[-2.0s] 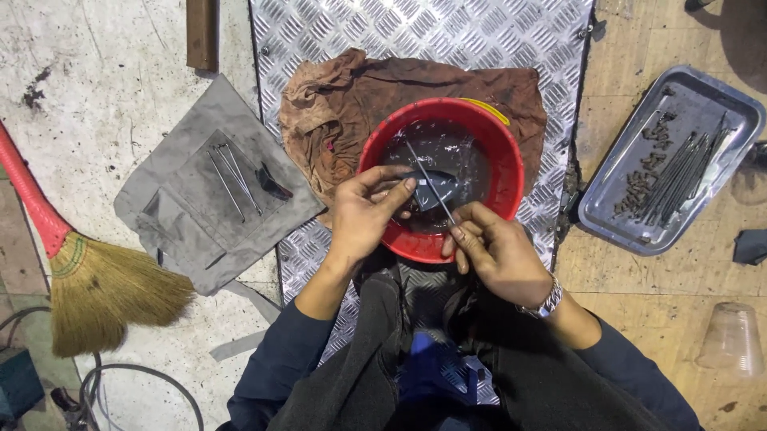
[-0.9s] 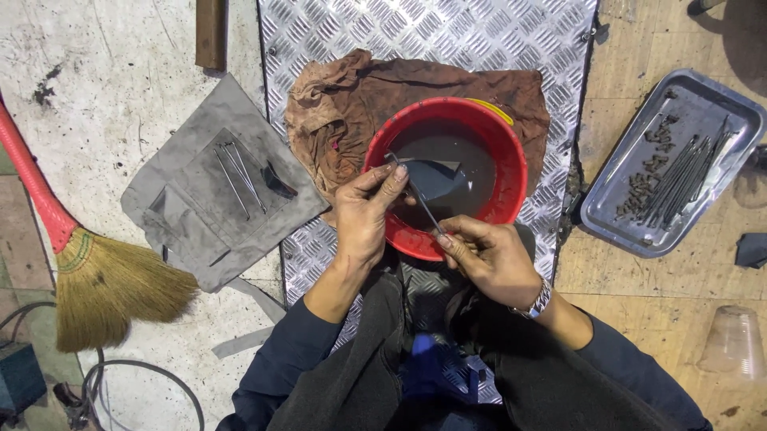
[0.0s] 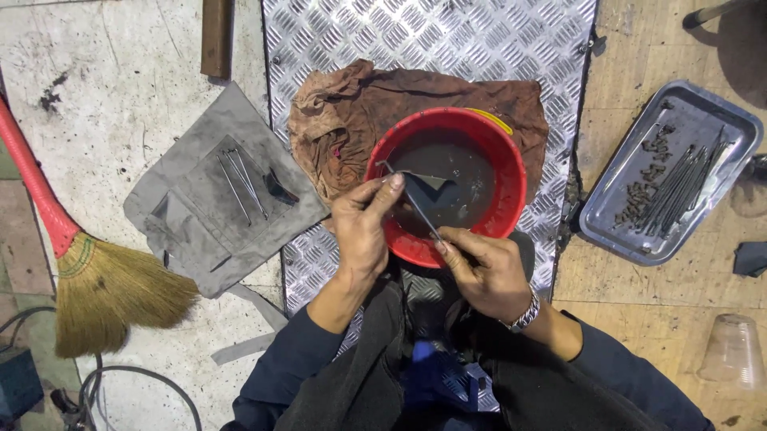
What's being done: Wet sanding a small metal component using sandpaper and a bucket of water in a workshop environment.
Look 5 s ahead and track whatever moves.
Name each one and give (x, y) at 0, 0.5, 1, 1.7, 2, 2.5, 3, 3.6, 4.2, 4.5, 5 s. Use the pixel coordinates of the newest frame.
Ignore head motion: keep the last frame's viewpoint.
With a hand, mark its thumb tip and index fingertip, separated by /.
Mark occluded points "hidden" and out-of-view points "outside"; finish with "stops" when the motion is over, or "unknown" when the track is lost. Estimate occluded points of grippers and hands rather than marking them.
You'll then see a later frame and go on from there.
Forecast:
polished metal spoke: (413, 205) (412, 206) (411, 201) (519, 327) (433, 321) (433, 200) (425, 202) (421, 211) (430, 274) (430, 284) (425, 295)
dark gray sandpaper piece: (427, 189) (423, 181) (428, 193) (439, 192) (444, 191) (454, 190) (438, 177) (427, 188) (451, 276) (440, 265) (433, 267)
left hand: (398, 181)/(399, 184) (391, 164)/(393, 166) (399, 183)/(402, 184) (501, 315)/(489, 294) (473, 307)/(481, 274) (430, 179)/(428, 179) (409, 162)/(409, 166) (405, 173)/(406, 176) (422, 265)/(430, 265) (409, 260)/(420, 254) (402, 262)/(409, 258)
right hand: (440, 243)/(433, 233) (435, 246)/(429, 238) (437, 240)/(434, 242) (466, 290)/(450, 272) (448, 288)/(442, 259) (442, 249)/(439, 240) (447, 241)/(442, 239) (444, 256)/(441, 250) (452, 323)/(450, 320) (455, 334)/(453, 333) (449, 344)/(445, 342)

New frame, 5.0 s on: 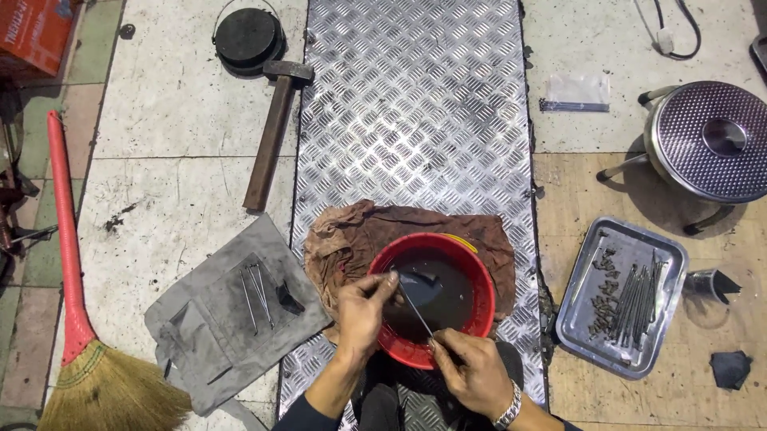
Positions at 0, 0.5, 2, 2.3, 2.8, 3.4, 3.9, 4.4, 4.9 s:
polished metal spoke: (413, 306) (410, 305) (416, 285) (412, 278) (412, 287) (410, 283) (411, 286) (409, 280) (413, 275)
dark gray sandpaper piece: (418, 286) (413, 282) (398, 264) (415, 261) (418, 271) (408, 266) (412, 269) (411, 262) (429, 287)
left hand: (395, 281)/(400, 282) (390, 273)/(396, 276) (382, 259)/(379, 250) (389, 263)/(391, 255) (391, 261)/(393, 253) (395, 261)/(400, 255) (398, 261)/(399, 257) (395, 254)/(394, 253) (415, 273)/(414, 276)
right hand: (435, 348)/(431, 345) (429, 346)/(427, 349) (432, 325)/(435, 323) (429, 318)/(429, 313) (429, 319)/(427, 314) (426, 322)/(422, 327) (425, 326)/(423, 331) (427, 311)/(425, 318) (434, 312)/(427, 312)

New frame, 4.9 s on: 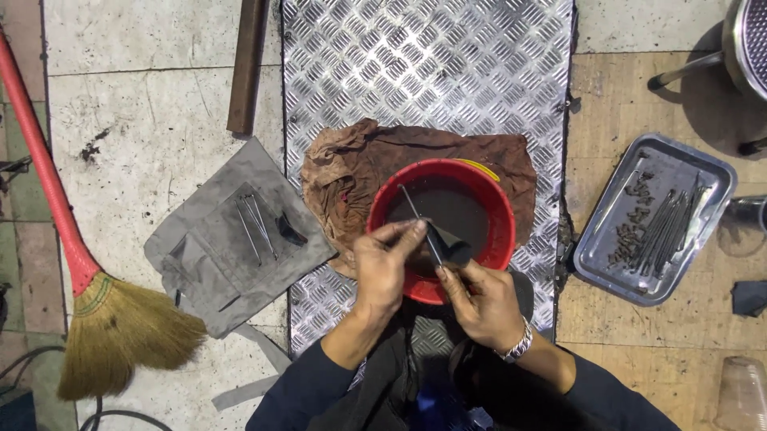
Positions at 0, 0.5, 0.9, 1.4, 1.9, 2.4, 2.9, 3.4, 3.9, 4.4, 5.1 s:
dark gray sandpaper piece: (441, 242) (422, 215) (421, 211) (425, 237) (420, 219) (426, 227) (425, 211) (427, 205) (417, 203) (418, 200) (432, 241)
left hand: (425, 225)/(424, 227) (400, 198)/(401, 198) (402, 201)/(402, 201) (405, 221)/(408, 222) (398, 205)/(401, 207) (404, 214)/(412, 210) (401, 199)/(407, 199) (405, 194)/(407, 189) (395, 195)/(396, 188) (396, 194)/(396, 188) (419, 220)/(420, 219)
right hand: (446, 272)/(438, 272) (439, 278)/(440, 285) (442, 275)/(441, 282) (442, 274)/(439, 285) (444, 275)/(443, 283) (445, 276)/(446, 274) (445, 275)/(443, 272) (442, 270)/(443, 261) (439, 277)/(430, 256) (442, 275)/(439, 265) (439, 272)/(440, 288)

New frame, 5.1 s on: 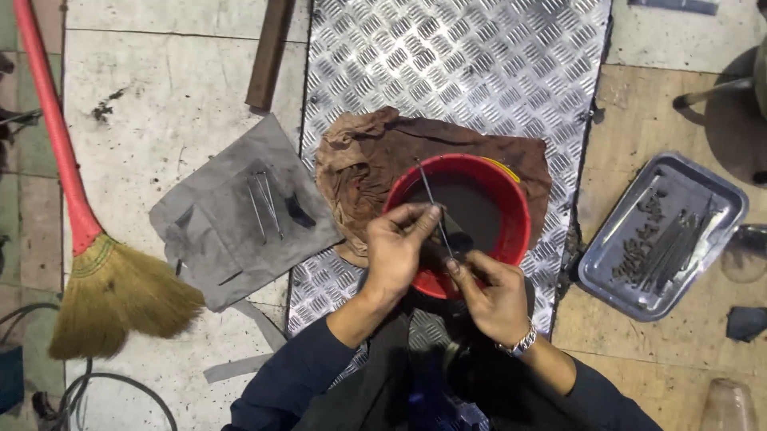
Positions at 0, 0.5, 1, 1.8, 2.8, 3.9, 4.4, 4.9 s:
polished metal spoke: (435, 211) (433, 216) (445, 191) (444, 236) (437, 208) (434, 206) (429, 185) (431, 205)
dark gray sandpaper piece: (448, 232) (431, 190) (438, 232) (435, 262) (442, 186) (421, 155) (447, 199) (410, 148)
left hand: (437, 210)/(437, 209) (416, 176)/(416, 178) (433, 212)/(434, 204) (422, 250)/(438, 233) (435, 205)/(429, 206) (413, 173)/(408, 176) (440, 215)/(431, 215) (401, 165)/(396, 169)
right hand: (452, 263)/(452, 280) (449, 261)/(444, 268) (492, 238)/(505, 208) (480, 242)/(473, 240) (452, 247)/(442, 258) (456, 244)/(448, 263) (449, 242)/(441, 258) (457, 246)/(450, 263)

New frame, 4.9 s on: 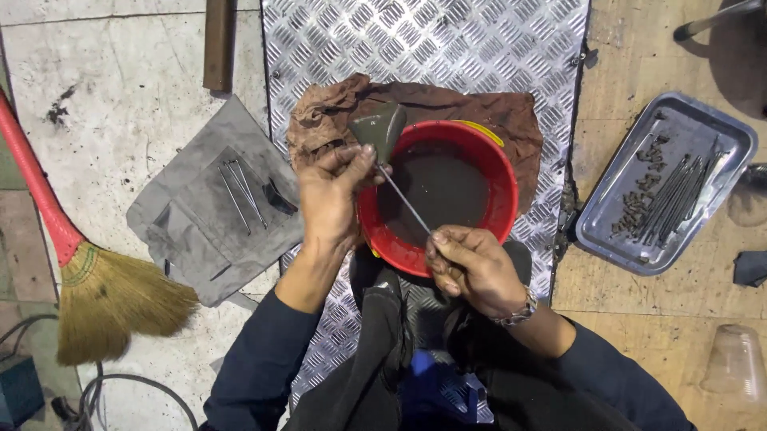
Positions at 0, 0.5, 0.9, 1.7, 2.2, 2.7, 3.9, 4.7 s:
polished metal spoke: (401, 196) (411, 200) (420, 198) (440, 194) (427, 235) (272, 285) (263, 183) (263, 183)
dark gray sandpaper piece: (379, 129) (335, 117) (378, 168) (368, 196) (371, 217) (270, 234) (462, 228) (450, 214)
left hand: (369, 150)/(367, 154) (337, 135)/(333, 139) (384, 190)/(361, 176) (365, 211)/(375, 201) (374, 224)/(371, 223) (263, 230)/(263, 229) (436, 246)/(436, 234) (428, 232)/(425, 219)
right hand: (438, 232)/(432, 250) (458, 240)/(456, 259) (446, 209)/(448, 210) (496, 227)/(509, 217) (491, 248)/(497, 233) (442, 231)/(444, 192) (650, 232)/(660, 229) (664, 236)/(660, 228)

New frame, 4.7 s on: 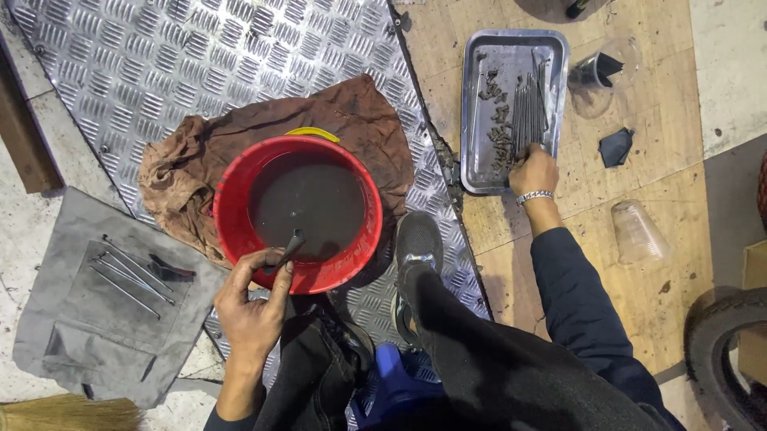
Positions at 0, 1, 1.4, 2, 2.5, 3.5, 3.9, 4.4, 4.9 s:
dark gray sandpaper piece: (290, 248) (300, 231) (278, 233) (246, 237) (222, 240) (215, 251) stops
rusty metal spoke: hidden hidden hidden (308, 200) (309, 204) (296, 209) (290, 211) (270, 226) (274, 225)
reddish-brown sandpaper piece: hidden hidden hidden hidden hidden hidden (296, 223) (276, 244) (287, 244)
left hand: (289, 268)/(278, 257) (296, 260)/(292, 234) (289, 229)/(292, 202) (287, 246)/(292, 233) (214, 255)/(201, 251) (299, 228)/(297, 214) (300, 231)/(288, 214) (296, 231)/(299, 232) (294, 236)/(288, 226)
right hand: (529, 165)/(523, 159) (434, 227)/(421, 218) (340, 234)/(342, 224) (349, 239)/(351, 231) (347, 244)/(348, 232) (352, 239)/(354, 205) (335, 252)/(331, 248) (325, 252)/(320, 257) (330, 244)/(322, 238)

